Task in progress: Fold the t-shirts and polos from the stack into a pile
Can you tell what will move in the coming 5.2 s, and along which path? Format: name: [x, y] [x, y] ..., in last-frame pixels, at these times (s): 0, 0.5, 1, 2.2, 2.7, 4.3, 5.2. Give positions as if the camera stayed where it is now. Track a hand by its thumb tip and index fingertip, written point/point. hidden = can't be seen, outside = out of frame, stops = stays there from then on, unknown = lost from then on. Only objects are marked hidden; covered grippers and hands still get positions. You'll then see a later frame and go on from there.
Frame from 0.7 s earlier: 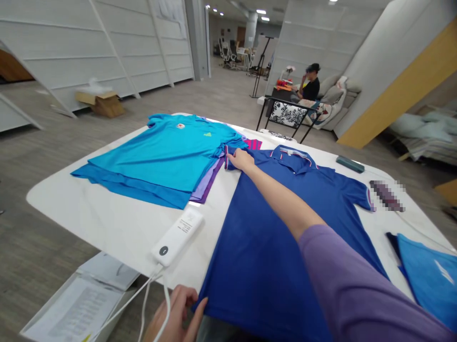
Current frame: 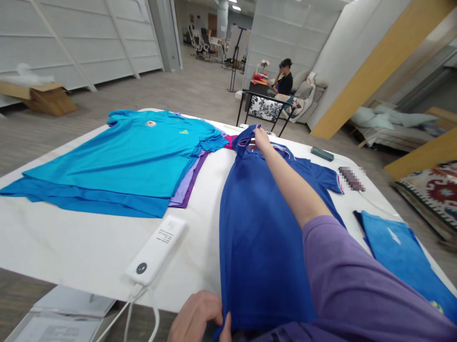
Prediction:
navy blue polo shirt: [268, 228] [293, 232] [297, 228] [303, 223] [303, 223] [288, 225] [295, 221]
right hand: [253, 129]/[250, 131] [296, 167]/[290, 161] [281, 156]/[281, 152] [291, 208]/[289, 200] [377, 234]/[374, 236] [277, 142]/[278, 138] outside/[338, 304]

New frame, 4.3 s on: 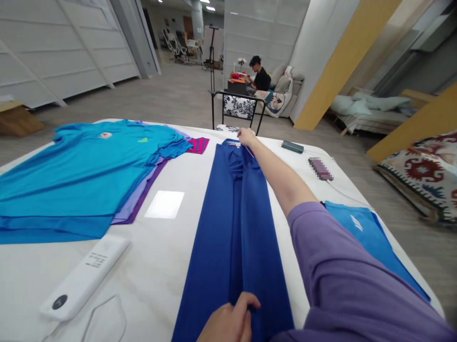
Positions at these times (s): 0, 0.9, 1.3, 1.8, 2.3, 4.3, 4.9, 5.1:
navy blue polo shirt: [239, 228] [240, 224] [240, 232] outside [242, 203] [379, 249] [382, 242] [382, 242]
left hand: [247, 321]/[257, 306] outside/[202, 307] outside/[194, 334] outside [221, 157]/[217, 153] [367, 213]/[346, 191] [387, 307]/[365, 257] [331, 266]/[315, 226]
right hand: [236, 140]/[238, 137] outside/[280, 308] outside/[278, 331] outside [269, 162]/[271, 157] [433, 227]/[453, 211] unknown

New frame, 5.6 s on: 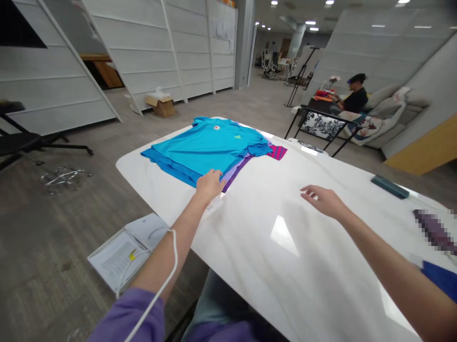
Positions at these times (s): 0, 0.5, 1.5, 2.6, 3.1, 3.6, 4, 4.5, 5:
turquoise t-shirt with white print: [207, 147] [206, 148] [309, 246] [322, 244] [332, 244] [341, 249] [331, 244] [331, 244] [308, 236]
left hand: [225, 180]/[223, 176] [214, 171]/[213, 174] outside/[393, 330] [310, 216]/[305, 197] [275, 263]/[290, 239] [241, 260]/[263, 240] [267, 268]/[283, 247] [265, 277]/[271, 249] [238, 257]/[232, 250]
right hand: [303, 195]/[302, 192] [261, 144]/[260, 141] [381, 228]/[386, 220] [392, 222]/[404, 220] [405, 213]/[413, 217] [420, 235]/[428, 232] [395, 236]/[398, 228] [344, 312]/[356, 275] [325, 265]/[326, 241]

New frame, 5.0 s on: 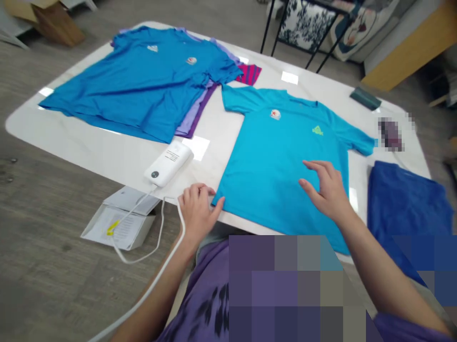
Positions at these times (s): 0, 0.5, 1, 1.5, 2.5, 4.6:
turquoise t-shirt with white print: [286, 161] [269, 170] [279, 171] [303, 179] [286, 180] [296, 181]
left hand: [220, 199]/[213, 195] [222, 196]/[223, 191] [236, 205]/[243, 187] [274, 226]/[291, 223] [282, 203]/[290, 176] [362, 250]/[363, 245]
right hand: [301, 183]/[303, 163] [218, 90]/[229, 89] [264, 57]/[263, 64] [334, 103]/[334, 110] [281, 91]/[282, 94] [386, 137]/[386, 135]

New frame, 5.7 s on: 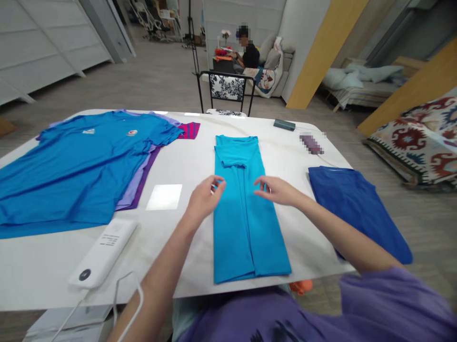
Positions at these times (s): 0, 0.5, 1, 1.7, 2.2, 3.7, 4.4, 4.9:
turquoise t-shirt with white print: [244, 211] [239, 210] [241, 202] [247, 200] [247, 200] [244, 190] [243, 184] [245, 194]
left hand: [226, 183]/[226, 182] [262, 141]/[253, 137] [261, 131]/[250, 136] [247, 154]/[235, 152] [248, 267]/[242, 235] [235, 165]/[228, 151] [242, 213]/[242, 192] [221, 231]/[227, 230]
right hand: [254, 192]/[253, 185] [269, 274]/[264, 233] [273, 267]/[266, 228] [272, 285]/[264, 244] [276, 292]/[268, 255] [252, 158]/[254, 149] [254, 224]/[250, 197] [275, 224]/[267, 223]

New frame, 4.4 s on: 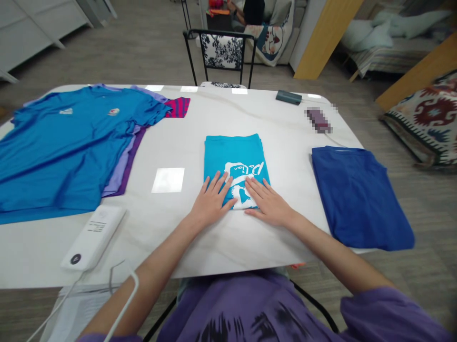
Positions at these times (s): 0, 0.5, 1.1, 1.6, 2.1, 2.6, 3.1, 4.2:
turquoise t-shirt with white print: [236, 169] [237, 180] [246, 221] [256, 220] [399, 188] [356, 195] [350, 213] hidden
sky blue t-shirt with white logo: [71, 147] [71, 147] [71, 147] [71, 147] [71, 147] [71, 147] [71, 147] [50, 161]
left hand: [235, 200]/[234, 178] [211, 219]/[218, 218] [217, 181]/[204, 183] [237, 181]/[221, 172] [388, 142]/[381, 118] [372, 218]/[361, 182] [243, 182]/[229, 166] [64, 195]/[67, 199]
right hand: [246, 212]/[243, 183] [269, 211]/[261, 210] [269, 184]/[275, 186] [292, 180]/[292, 177] outside [368, 181]/[369, 170] [297, 162]/[298, 154] [152, 101]/[157, 101]

